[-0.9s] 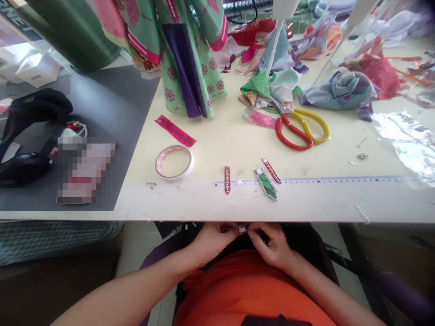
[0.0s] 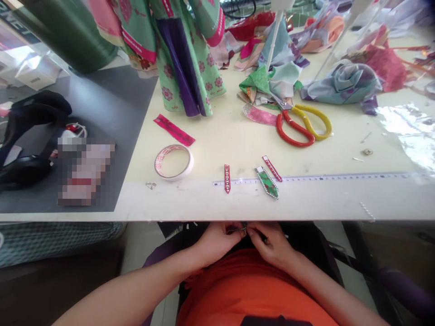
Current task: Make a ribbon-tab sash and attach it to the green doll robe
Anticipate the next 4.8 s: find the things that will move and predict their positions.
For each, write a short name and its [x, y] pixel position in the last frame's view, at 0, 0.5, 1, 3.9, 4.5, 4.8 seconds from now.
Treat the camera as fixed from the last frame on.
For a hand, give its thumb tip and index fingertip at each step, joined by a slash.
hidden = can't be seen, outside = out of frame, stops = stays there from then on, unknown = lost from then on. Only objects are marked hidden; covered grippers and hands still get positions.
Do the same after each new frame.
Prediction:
green pointed ribbon tab with pearl edging: [243, 232] [247, 242] [253, 256] [242, 232] [222, 147] [240, 81]
left hand: [245, 233]/[245, 237] [251, 244]/[254, 247] [257, 260]/[256, 262] [248, 231]/[241, 237] [227, 151]/[225, 153] [249, 74]/[242, 96]
right hand: [251, 230]/[247, 237] [242, 222]/[234, 222] unknown

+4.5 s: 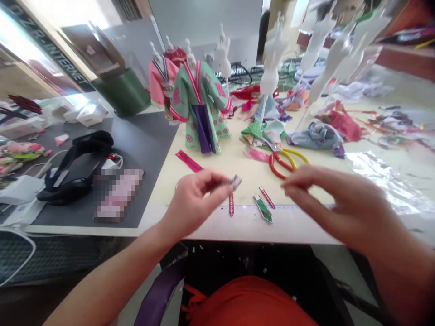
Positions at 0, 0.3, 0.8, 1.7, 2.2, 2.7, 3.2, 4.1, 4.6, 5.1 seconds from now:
green pointed ribbon tab with pearl edging: [230, 184] [241, 135] [240, 144] [240, 151] [240, 154] [240, 152] [241, 150] [241, 155] [243, 166] [239, 169]
left hand: [233, 187]/[232, 187] [246, 140]/[243, 149] [245, 152]/[243, 158] [245, 158]/[244, 161] [245, 156]/[244, 163] [247, 155]/[245, 162] [246, 156]/[246, 162] [244, 160]/[245, 156] [242, 170]/[245, 161] [261, 204]/[257, 195]
right hand: [287, 191]/[283, 195] [250, 138]/[247, 142] [246, 155]/[241, 155] [247, 158]/[244, 162] [246, 155]/[247, 162] [244, 157]/[244, 161] [248, 149]/[250, 157] [252, 144]/[255, 153] stops

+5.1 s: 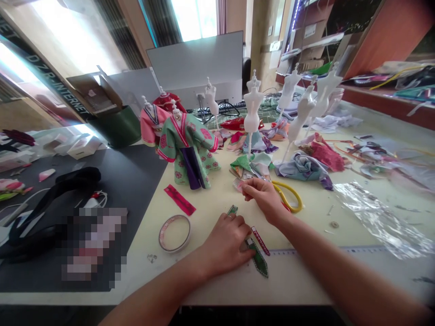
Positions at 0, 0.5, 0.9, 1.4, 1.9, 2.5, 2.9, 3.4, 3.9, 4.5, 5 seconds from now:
green pointed ribbon tab with pearl edging: [258, 259] [259, 259] [240, 222] [221, 202] [228, 208] [231, 212] [232, 213] [232, 211] stops
left hand: [254, 252]/[250, 239] [253, 248]/[250, 244] [235, 220]/[239, 221] [221, 203]/[225, 199] [232, 209]/[232, 188] [234, 205]/[232, 207] [233, 206]/[234, 211] [234, 203]/[233, 206] [233, 204]/[232, 209] stops
right hand: [242, 186]/[243, 190] [241, 187]/[242, 191] [242, 185]/[244, 190] [240, 297]/[237, 305] [231, 202]/[234, 206] [232, 204]/[234, 208] [234, 207]/[235, 211] [234, 202]/[237, 206] [235, 206]/[236, 208] stops

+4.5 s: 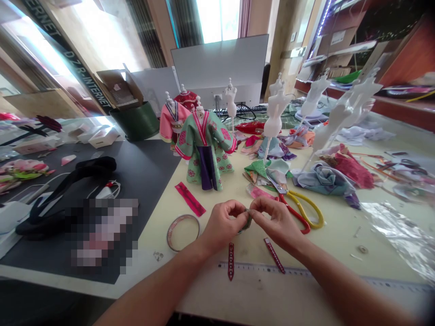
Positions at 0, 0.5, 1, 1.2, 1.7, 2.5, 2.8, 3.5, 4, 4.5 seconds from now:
green pointed ribbon tab with pearl edging: [247, 220] [248, 216] [247, 216] [248, 216] [245, 215] [247, 213] [247, 218] [245, 216] [251, 227] [256, 251]
left hand: [250, 213]/[247, 218] [248, 212]/[247, 216] [247, 208]/[250, 214] [251, 210]/[251, 215] [249, 207]/[247, 211] [247, 213]/[247, 218] [248, 213]/[248, 219] [248, 209]/[246, 214] [256, 222]/[253, 223] [252, 242]/[257, 244]
right hand: [252, 213]/[253, 217] [252, 214]/[253, 219] [253, 208]/[257, 214] [252, 208]/[257, 212] [254, 206]/[251, 209] [252, 212]/[249, 217] [253, 212]/[252, 218] [254, 206]/[256, 212] [264, 196]/[265, 201] [262, 197]/[264, 203]

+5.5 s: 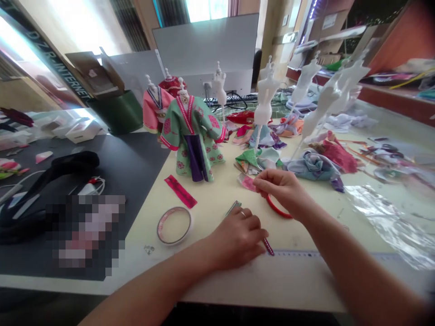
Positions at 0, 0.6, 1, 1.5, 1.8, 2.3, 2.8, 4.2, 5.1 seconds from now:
narrow red ribbon tab with beads: [267, 244] [255, 220] [245, 201] [231, 198] [244, 196] [238, 197] [239, 203] stops
left hand: [267, 247]/[268, 237] [269, 249]/[264, 253] [245, 197]/[243, 203] [232, 187]/[231, 193] [225, 184]/[234, 189] [242, 194]/[237, 198] [246, 196]/[241, 200] [240, 199]/[238, 205] [241, 198]/[240, 204]
right hand: [255, 180]/[258, 188] [251, 183]/[253, 191] [250, 181]/[245, 188] [236, 202]/[234, 203] [248, 190]/[244, 192] [251, 188]/[243, 182] [241, 190]/[244, 197] [242, 201]/[243, 205] [244, 201]/[244, 205]

